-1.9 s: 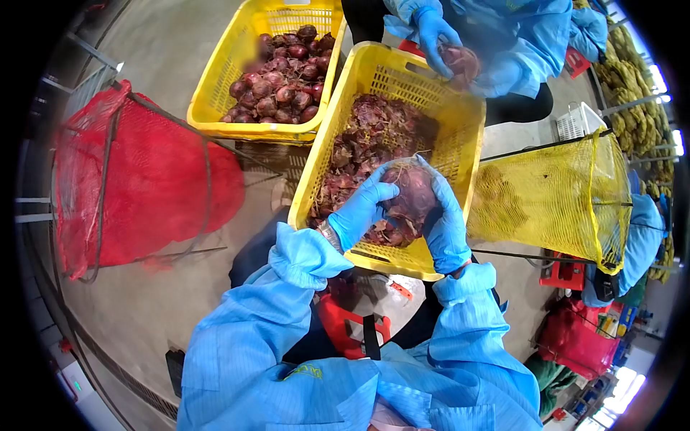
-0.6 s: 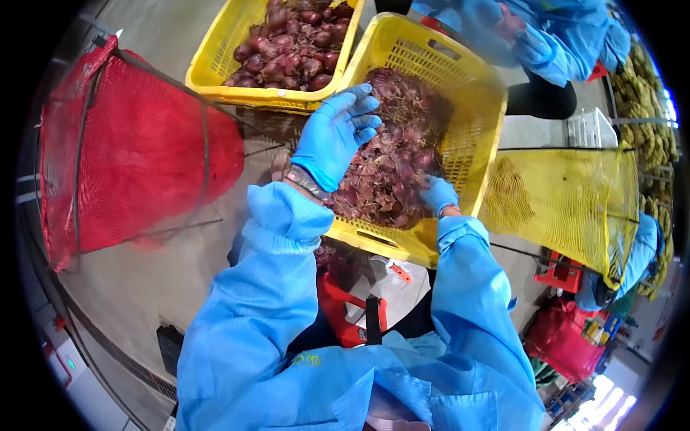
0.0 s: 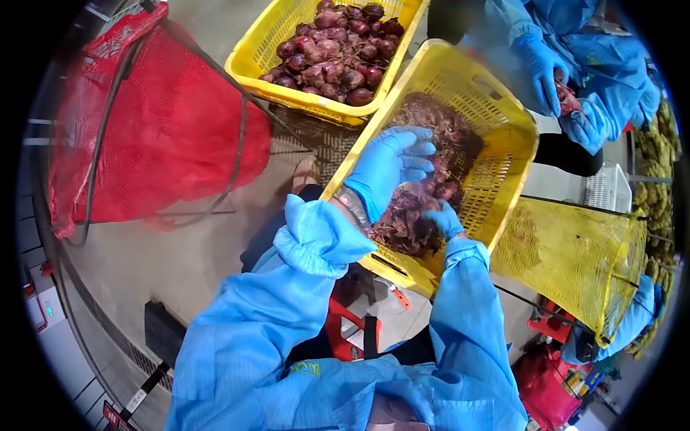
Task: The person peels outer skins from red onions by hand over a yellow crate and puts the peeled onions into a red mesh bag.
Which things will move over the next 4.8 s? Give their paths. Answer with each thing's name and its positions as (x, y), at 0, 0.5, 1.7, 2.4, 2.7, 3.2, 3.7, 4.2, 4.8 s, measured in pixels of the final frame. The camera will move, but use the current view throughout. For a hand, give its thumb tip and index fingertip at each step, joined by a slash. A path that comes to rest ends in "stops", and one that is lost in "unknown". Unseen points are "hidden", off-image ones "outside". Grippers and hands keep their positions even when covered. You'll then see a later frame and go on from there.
red onion: hidden (476, 226) (468, 222) (467, 215) (455, 212) (464, 202) (469, 224) (480, 222) (470, 223)
left hand: (410, 133)/(426, 134) (476, 245)/(474, 203) (458, 212)/(474, 190) (459, 209)/(472, 185) (443, 192)/(465, 188) (452, 178)/(473, 175) (471, 216)/(481, 199) (455, 194)/(459, 195) (467, 209)/(469, 202)
right hand: (422, 213)/(429, 201) (476, 243)/(496, 206) (449, 240)/(485, 193) (454, 239)/(487, 205) (471, 234)/(480, 221) (505, 228)/(526, 201) (446, 248)/(489, 198) (497, 233)/(482, 203) (486, 222)/(471, 205)

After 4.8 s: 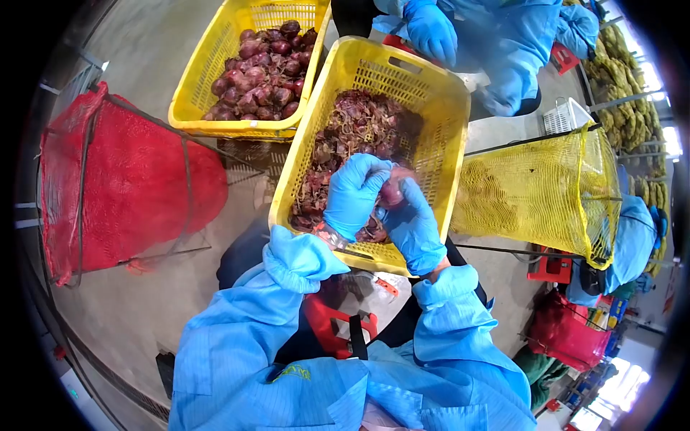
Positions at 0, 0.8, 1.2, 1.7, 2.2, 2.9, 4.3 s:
red onion: (397, 186) (483, 184) (623, 198) hidden hidden hidden hidden
left hand: (386, 173)/(386, 167) (388, 166)/(386, 172) (369, 186)/(365, 168) (348, 169)/(342, 155) (358, 173)/(347, 159) (357, 178)/(349, 162) (353, 150)/(385, 159)
right hand: (411, 180)/(395, 171) (517, 183)/(484, 162) (616, 192)/(636, 185) (395, 209)/(394, 200) (353, 224)/(366, 226) (359, 231)/(368, 229) (414, 180)/(415, 159)

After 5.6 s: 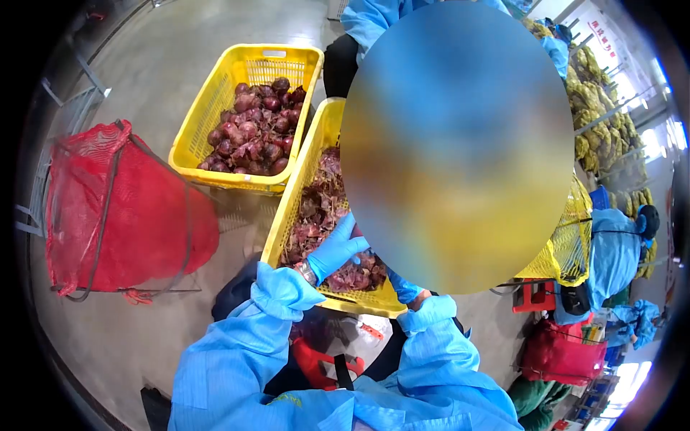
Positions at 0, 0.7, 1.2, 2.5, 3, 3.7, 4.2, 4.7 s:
small red onion: hidden (356, 227) (348, 218) (350, 237) (355, 243) (356, 248) (354, 240) (356, 242)
left hand: (373, 243)/(371, 211) (361, 230)/(363, 208) (349, 222)/(352, 197) (348, 211)/(363, 212) (356, 215)/(369, 218) (363, 222)/(376, 221) (349, 216)/(362, 221) (349, 226)/(359, 218)
right hand: (377, 236)/(377, 219) (360, 248)/(368, 212) (366, 237)/(372, 210) (379, 233)/(382, 234) (365, 241)/(364, 234) (368, 241)/(364, 239) (376, 236)/(388, 212) (347, 258)/(366, 216)

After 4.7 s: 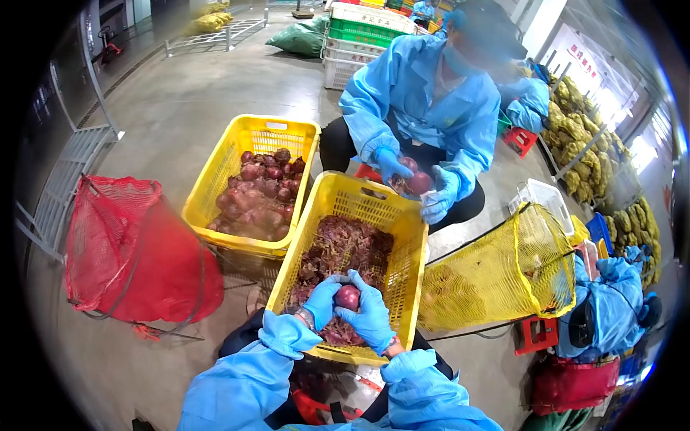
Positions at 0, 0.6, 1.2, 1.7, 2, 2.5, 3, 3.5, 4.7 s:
small red onion: (347, 298) (370, 289) (347, 302) (151, 316) (88, 238) hidden hidden hidden hidden
left hand: (342, 285)/(350, 278) (354, 288)/(356, 281) (360, 316)/(344, 282) (121, 321)/(160, 288) (69, 240)/(97, 218) (314, 277)/(327, 276) (334, 283)/(342, 284) (328, 272)/(350, 275) (354, 291)/(354, 275)
right hand: (339, 311)/(354, 276) (386, 282)/(358, 284) (360, 286)/(340, 291) (350, 308)/(336, 308) (406, 281)/(390, 277) (371, 293)/(375, 292) (356, 300)/(363, 291) (337, 308)/(341, 271) (342, 309)/(360, 273)

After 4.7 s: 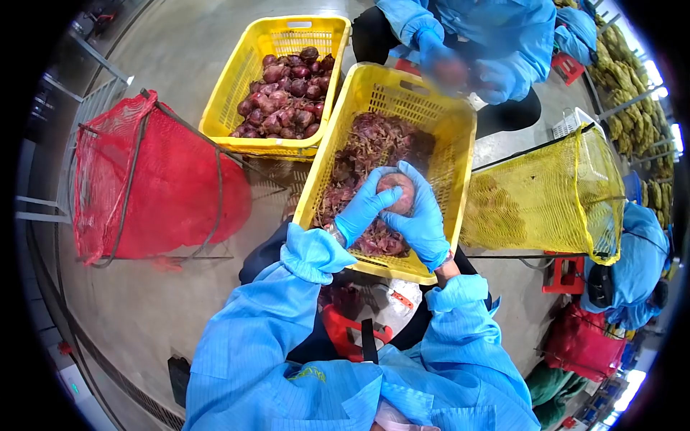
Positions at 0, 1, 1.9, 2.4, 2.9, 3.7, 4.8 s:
red onion: (396, 194) (397, 203) (403, 190) (401, 194) (428, 184) (397, 194) (397, 200)
left hand: (397, 191)/(397, 173) (395, 210)/(402, 179) (392, 188)/(385, 181) (376, 173)/(379, 175) (385, 197)/(385, 189) (400, 192)/(401, 171) (397, 184)/(403, 182)
right hand: (383, 213)/(405, 168) (411, 195)/(411, 189) (388, 205)/(413, 167) (391, 214)/(406, 167) (418, 203)/(434, 159) (421, 191)/(421, 186) (419, 193)/(415, 185)

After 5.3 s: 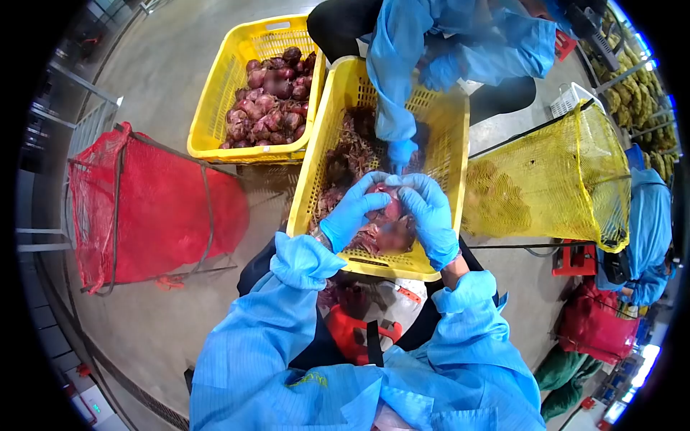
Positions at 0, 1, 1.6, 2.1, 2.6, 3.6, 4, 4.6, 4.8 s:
red onion: (385, 204) (386, 197) (383, 200) (379, 202) (383, 191) (373, 198) (433, 179) (615, 173) hidden
left hand: (386, 196)/(392, 178) (379, 203)/(385, 169) (378, 209)/(383, 173) (368, 185)/(375, 178) (379, 186)/(381, 168) (348, 166)/(352, 167) (343, 161)/(347, 159) (367, 212)/(363, 202) (359, 207)/(352, 195)
right hand: (402, 190)/(399, 185) (397, 200)/(397, 177) (393, 207)/(394, 180) (364, 217)/(377, 172) (368, 212)/(393, 162) (380, 220)/(376, 172) (465, 172)/(415, 153) (611, 165)/(618, 149) (599, 165)/(607, 142)

